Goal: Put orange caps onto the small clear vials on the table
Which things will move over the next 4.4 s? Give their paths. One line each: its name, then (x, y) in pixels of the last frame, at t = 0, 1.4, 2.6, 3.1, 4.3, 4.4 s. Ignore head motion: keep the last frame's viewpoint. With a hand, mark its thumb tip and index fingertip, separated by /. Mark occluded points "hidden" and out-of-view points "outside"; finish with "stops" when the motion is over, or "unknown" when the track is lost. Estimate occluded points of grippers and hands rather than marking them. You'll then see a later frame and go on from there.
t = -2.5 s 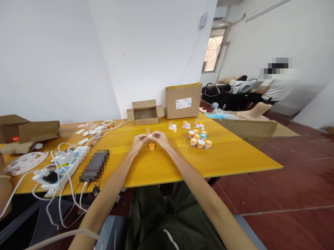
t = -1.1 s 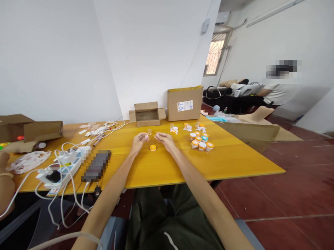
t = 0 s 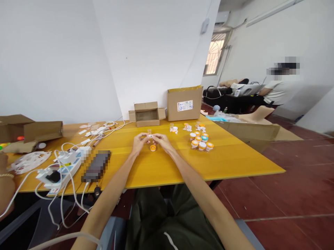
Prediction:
small white insert piece: (150, 137) (150, 137) (150, 137) (150, 138) (151, 135) (156, 134)
left hand: (151, 137)/(149, 136) (150, 137)/(148, 138) (151, 138)/(149, 138) (151, 137)/(149, 138) (152, 141)/(150, 137) (154, 147)/(152, 141)

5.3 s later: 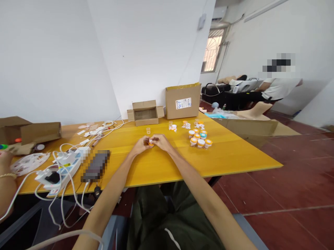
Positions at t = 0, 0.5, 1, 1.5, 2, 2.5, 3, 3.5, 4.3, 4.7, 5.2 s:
orange cap with white top: (151, 144) (151, 145) (151, 145) (151, 145) (151, 144) (150, 141) (149, 138) stops
left hand: (154, 147)/(152, 142) (154, 147)/(151, 144) (154, 147)/(151, 145) (154, 147)/(151, 145) (154, 147)/(151, 145) (153, 143)/(151, 138) (151, 139)/(149, 135) stops
right hand: (149, 143)/(148, 143) (150, 142)/(148, 143) (150, 142)/(149, 143) (150, 142)/(149, 143) (150, 142)/(149, 143) (151, 136)/(151, 138) stops

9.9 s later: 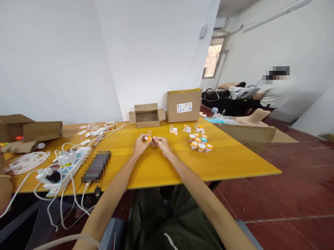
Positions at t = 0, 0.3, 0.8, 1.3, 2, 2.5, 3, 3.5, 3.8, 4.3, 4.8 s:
small clear vial: (149, 133) (149, 133) (151, 135) (157, 139) (154, 143) stops
left hand: (151, 141)/(148, 138) (146, 141)/(144, 137) (148, 144)/(147, 139) (151, 146)/(149, 143) (153, 148)/(151, 143) (153, 144)/(152, 140) (153, 142)/(154, 140) (153, 142)/(154, 141) (153, 142)/(153, 141) stops
right hand: (151, 137)/(151, 141) (153, 138)/(150, 132) (151, 139)/(148, 136) (156, 140)/(156, 136) (152, 144)/(151, 141) (152, 143)/(152, 140) (152, 144)/(153, 141) (152, 142)/(153, 143) (152, 142)/(152, 144) (151, 143)/(153, 147) (151, 146)/(151, 144)

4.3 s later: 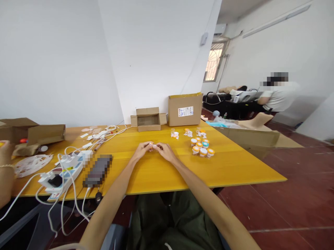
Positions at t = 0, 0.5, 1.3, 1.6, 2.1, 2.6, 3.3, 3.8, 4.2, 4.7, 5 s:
right hand: (152, 147)/(154, 151) (152, 150)/(152, 148) (151, 151)/(151, 147) (152, 148)/(152, 152) (152, 150)/(152, 150) (152, 149)/(152, 148) (153, 145)/(156, 154) (154, 144)/(155, 153) (155, 143)/(155, 152) (154, 144)/(154, 151) (155, 150)/(151, 142)

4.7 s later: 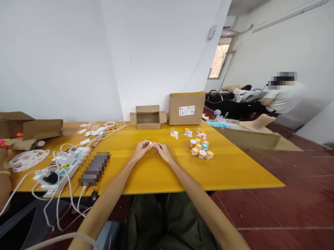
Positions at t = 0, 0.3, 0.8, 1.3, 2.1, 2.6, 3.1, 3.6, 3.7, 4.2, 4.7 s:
orange cap with white top: (151, 144) (152, 146) (174, 148) (186, 144) (188, 144) hidden hidden hidden hidden hidden hidden
small clear vial: (153, 146) (152, 149) (174, 151) (186, 147) (187, 148) hidden hidden hidden hidden hidden hidden
bunch of capped vials: (201, 149) (201, 149) (201, 149) (201, 149) (199, 148) (193, 149) (170, 146) (147, 141) (145, 140) stops
left hand: (153, 145)/(152, 145) (155, 148)/(154, 144) (156, 148)/(155, 148) (156, 148)/(156, 151) (169, 159)/(170, 147) (199, 165)/(195, 143) (177, 157)/(173, 139) (154, 149)/(151, 134) (152, 149)/(149, 134) (152, 149)/(147, 135) (151, 147)/(149, 137)
right hand: (153, 143)/(152, 150) (153, 149)/(149, 141) (172, 152)/(171, 148) (181, 147)/(184, 140) (197, 137)/(194, 137) (190, 136)/(186, 139) (168, 135)/(167, 139) (146, 129)/(146, 134) (144, 128)/(145, 133) (145, 128)/(144, 131) (144, 128)/(143, 131)

